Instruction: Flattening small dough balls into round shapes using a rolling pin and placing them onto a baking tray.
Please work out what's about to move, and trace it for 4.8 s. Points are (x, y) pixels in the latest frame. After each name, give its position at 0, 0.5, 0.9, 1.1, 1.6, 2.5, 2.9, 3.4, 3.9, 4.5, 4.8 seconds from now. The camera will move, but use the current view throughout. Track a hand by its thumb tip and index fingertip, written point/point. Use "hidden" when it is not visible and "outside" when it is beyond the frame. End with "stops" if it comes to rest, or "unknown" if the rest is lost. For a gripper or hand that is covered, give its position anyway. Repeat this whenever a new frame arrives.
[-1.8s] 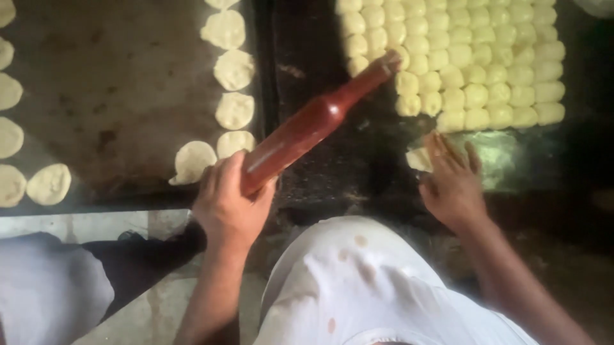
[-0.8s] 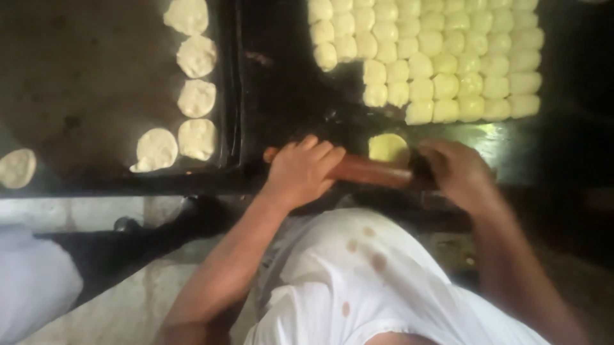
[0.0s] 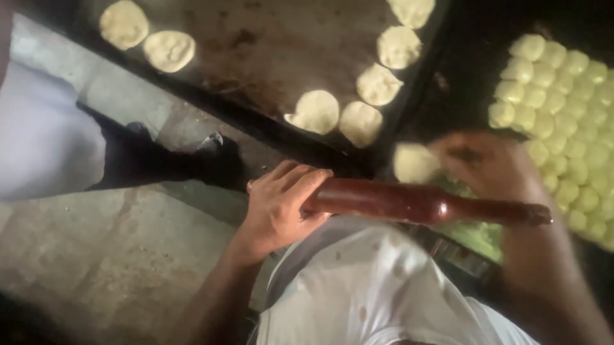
red-brown wooden rolling pin: (384, 201) (343, 182) (360, 172) (410, 186) (502, 211) (495, 233) (461, 246) (365, 198) (311, 184) (373, 186) (451, 203)
pale yellow dough piece: (415, 163) (341, 76) stops
pale yellow dough piece: (532, 177) (532, 177) (532, 177) (547, 179) (536, 243) (541, 236) (504, 233) (412, 141) (354, 52) (351, 35) (351, 35)
pale yellow dough piece: (563, 214) (563, 214) (563, 214) (563, 214) (563, 214) (563, 214) (563, 214) hidden hidden (573, 201) (590, 238)
left hand: (327, 208)/(328, 171) (297, 198)/(288, 166) (320, 187)/(313, 157) (362, 192)/(366, 160) (442, 221)/(464, 189) (473, 230)/(503, 200) (418, 237)/(456, 215) (315, 208)/(317, 172) (271, 201)/(258, 170) (332, 194)/(331, 162) (399, 211)/(414, 177)
right hand: (452, 159)/(442, 153) (383, 94)/(374, 79) (442, 157)/(446, 136) (519, 192)/(537, 171) (521, 261)/(543, 228) (569, 263)/(563, 259) (504, 238)/(515, 225) (436, 135)/(434, 122) (368, 74)/(363, 50) (522, 209)/(535, 190) (571, 240)/(584, 221)

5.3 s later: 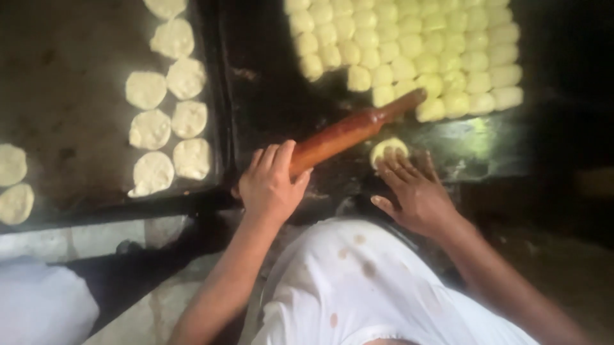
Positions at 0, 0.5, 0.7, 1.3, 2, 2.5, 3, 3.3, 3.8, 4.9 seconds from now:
red-brown wooden rolling pin: (331, 142) (360, 140) (355, 172) (261, 217) (160, 242) (152, 233) (185, 211) (242, 188) (308, 154) (296, 215)
pale yellow dough piece: (389, 153) (374, 157) (374, 157) (365, 166) (118, 83) (127, 92) (124, 68) stops
pale yellow dough piece: (384, 96) (384, 96) (384, 96) (384, 96) (384, 96) (384, 96) (384, 96) (365, 98) (369, 158) (354, 166)
left hand: (307, 174)/(292, 145) (335, 153)/(322, 119) (329, 183)/(327, 146) (231, 239)/(214, 209) (148, 275)/(116, 253) (137, 263)/(103, 243) (171, 238)/(137, 220) (218, 220)/(193, 193) (284, 186)/(265, 156) (267, 227)/(274, 196)
right hand: (380, 197)/(386, 159) (435, 123)/(437, 121) (433, 157)/(432, 150) (390, 170)/(385, 159) (152, 82)/(145, 80) (146, 95)/(141, 77) (299, 146)/(285, 132) (373, 113)/(364, 95) (353, 198)/(357, 157) (356, 163)/(358, 151)

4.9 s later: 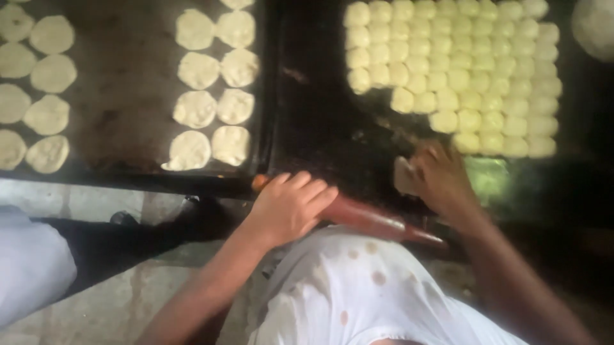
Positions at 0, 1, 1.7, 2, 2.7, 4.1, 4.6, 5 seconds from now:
red-brown wooden rolling pin: (351, 212) (199, 219) (241, 184) (311, 177) (392, 176) (235, 208) (200, 213) (197, 188)
pale yellow dough piece: (407, 176) (205, 1) stops
pale yellow dough piece: (443, 122) hidden (424, 123) (461, 121) (436, 192) (381, 174) outside outside
left hand: (318, 218)/(334, 189) (182, 251)/(153, 226) (214, 211)/(187, 186) (276, 205)/(262, 172) (363, 195)/(364, 161) (206, 234)/(188, 202) (176, 245)/(153, 217) (174, 213)/(150, 194)
right hand: (409, 174)/(413, 162) (218, 1)/outside (394, 134)/(393, 123) (463, 135)/(467, 115) (441, 215)/(439, 201) (391, 159)/(387, 152) outside (384, 14)/(375, 18)

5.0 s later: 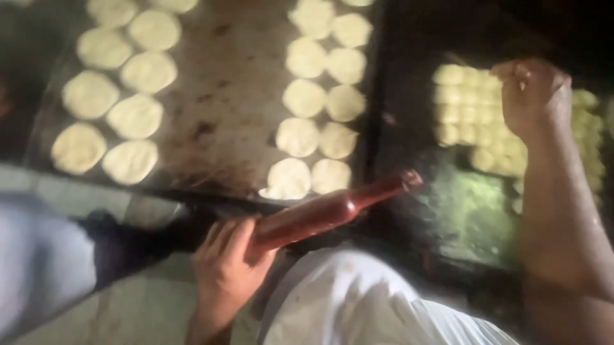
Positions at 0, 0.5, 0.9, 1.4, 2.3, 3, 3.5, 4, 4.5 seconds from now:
red-brown wooden rolling pin: (305, 219) (435, 226) (496, 217) (490, 227) (417, 272) (352, 298) (326, 282) (381, 262) (472, 251)
pale yellow dough piece: (483, 159) (536, 195) (509, 240) (499, 249) (470, 235) (248, 167) (248, 188) stops
pale yellow dough piece: (542, 214) (542, 214) (542, 214) (542, 214) (542, 214) hidden hidden (553, 222) (506, 245)
left hand: (274, 241)/(260, 219) (390, 239)/(393, 211) (450, 234)/(462, 205) (465, 224)/(469, 194) (368, 284)/(378, 251) (301, 315)/(281, 289) (287, 305)/(267, 284) (347, 280)/(338, 255) (434, 270)/(435, 240)
right hand: (509, 77)/(495, 77) (520, 205)/(528, 185) (475, 263)/(498, 227) (571, 238)/(566, 235) (479, 246)/(481, 239) (275, 192)/(259, 186) (297, 223)/(262, 210) (514, 234)/(527, 215) (509, 260)/(524, 234)

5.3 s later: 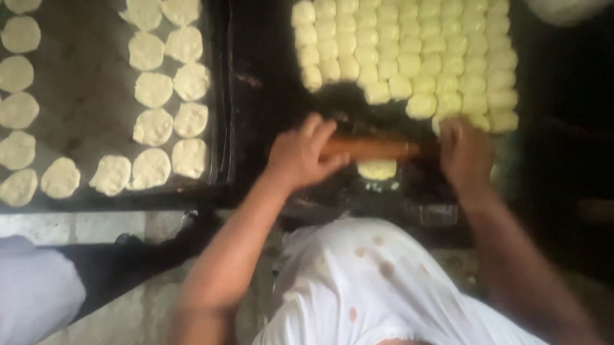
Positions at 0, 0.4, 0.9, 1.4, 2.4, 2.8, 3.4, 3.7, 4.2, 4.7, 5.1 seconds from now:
red-brown wooden rolling pin: (365, 149) (325, 190) (227, 222) (176, 246) (249, 193) (318, 160) (361, 144) (353, 171) (268, 219) (179, 234) (173, 229)
pale yellow dough piece: (377, 169) (367, 159) (246, 159) (109, 158) (119, 148) stops
pale yellow dough piece: (377, 93) (377, 93) (377, 93) (376, 91) (373, 87) (395, 148) (369, 158) (369, 158) (362, 180) (113, 112) (117, 111)
pale yellow dough piece: (400, 87) (400, 87) (400, 87) (400, 87) (400, 87) (400, 87) (400, 87) (400, 87) (400, 87) (383, 87) (368, 87)
left hand: (341, 155)/(331, 124) (302, 205)/(306, 171) (203, 253)/(174, 226) (161, 279)/(130, 264) (226, 220)/(200, 192) (295, 193)/(271, 163) (334, 153)/(325, 121) (322, 187)/(328, 154) (242, 244)/(228, 208) (166, 264)/(133, 241) (163, 260)/(133, 242)
right hand: (441, 129)/(441, 128) (373, 152)/(370, 133) (360, 164)/(354, 164) (148, 171)/(131, 165) (401, 93)/(388, 84) (403, 172)/(399, 141) (435, 131)/(431, 128) (430, 162)/(425, 156) (391, 178)/(391, 172) (157, 109)/(156, 105) (170, 124)/(147, 113)

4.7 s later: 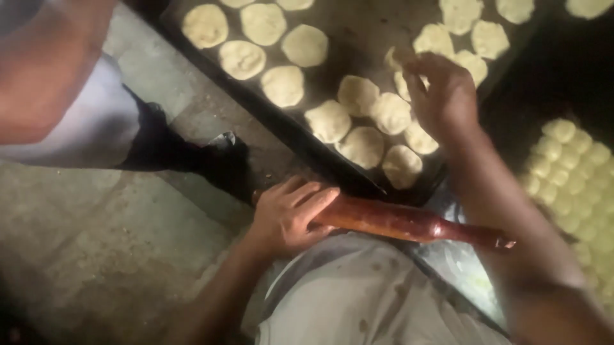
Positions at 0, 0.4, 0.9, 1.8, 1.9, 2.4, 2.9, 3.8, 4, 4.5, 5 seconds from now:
red-brown wooden rolling pin: (379, 219) (364, 205) (412, 208) (531, 258) (513, 277) (502, 270) (454, 273) (354, 207) (370, 201) (486, 236) (535, 260)
pale yellow dough piece: (593, 233) (597, 230) (604, 225) outside outside outside (537, 300) (400, 19) stops
pale yellow dough piece: (593, 265) (593, 265) (593, 265) (593, 265) (593, 265) (593, 265) (593, 265) hidden hidden outside (515, 297)
left hand: (329, 225)/(334, 189) (321, 215)/(319, 182) (370, 214)/(379, 181) (490, 257)/(515, 231) (483, 270)/(512, 246) (473, 263)/(512, 249) (406, 267)/(435, 238) (312, 218)/(309, 188) (333, 209)/(333, 182) (434, 233)/(462, 204) (478, 258)/(511, 232)
right hand: (407, 80)/(402, 73) (399, 99)/(393, 74) (544, 219)/(545, 210) (522, 326)/(534, 306) (562, 343)/(561, 331) (555, 319)/(556, 310) (521, 297)/(522, 286) (464, 99)/(451, 96) (496, 210)/(491, 193) (601, 278)/(612, 264) (481, 317)/(501, 298)

